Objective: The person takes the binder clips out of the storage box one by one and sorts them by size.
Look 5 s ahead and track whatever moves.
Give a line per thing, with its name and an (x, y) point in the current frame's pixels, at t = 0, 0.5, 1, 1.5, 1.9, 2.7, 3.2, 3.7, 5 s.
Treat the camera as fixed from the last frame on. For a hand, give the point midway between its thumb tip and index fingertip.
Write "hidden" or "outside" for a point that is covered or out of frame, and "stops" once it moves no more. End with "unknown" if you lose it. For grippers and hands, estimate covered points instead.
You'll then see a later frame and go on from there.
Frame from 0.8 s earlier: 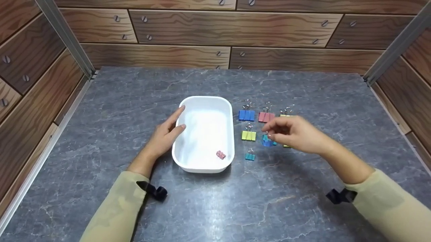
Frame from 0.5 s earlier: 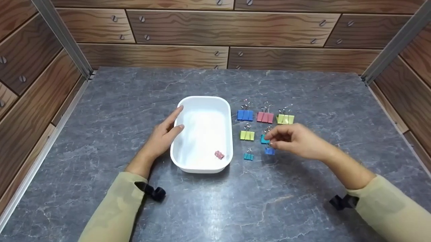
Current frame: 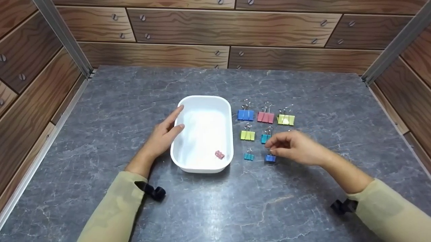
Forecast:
right hand: (273, 154) (273, 154) (272, 154) (275, 151) (277, 139) (237, 130) (221, 143) (221, 155) (217, 157)

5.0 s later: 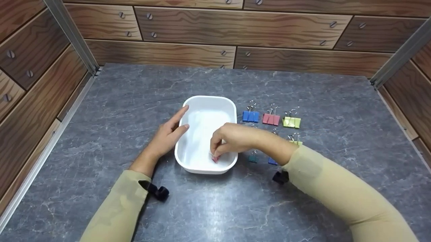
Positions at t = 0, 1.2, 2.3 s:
small pink binder clip: (216, 159) (285, 143) (291, 163)
right hand: (222, 159) (291, 142) (296, 161)

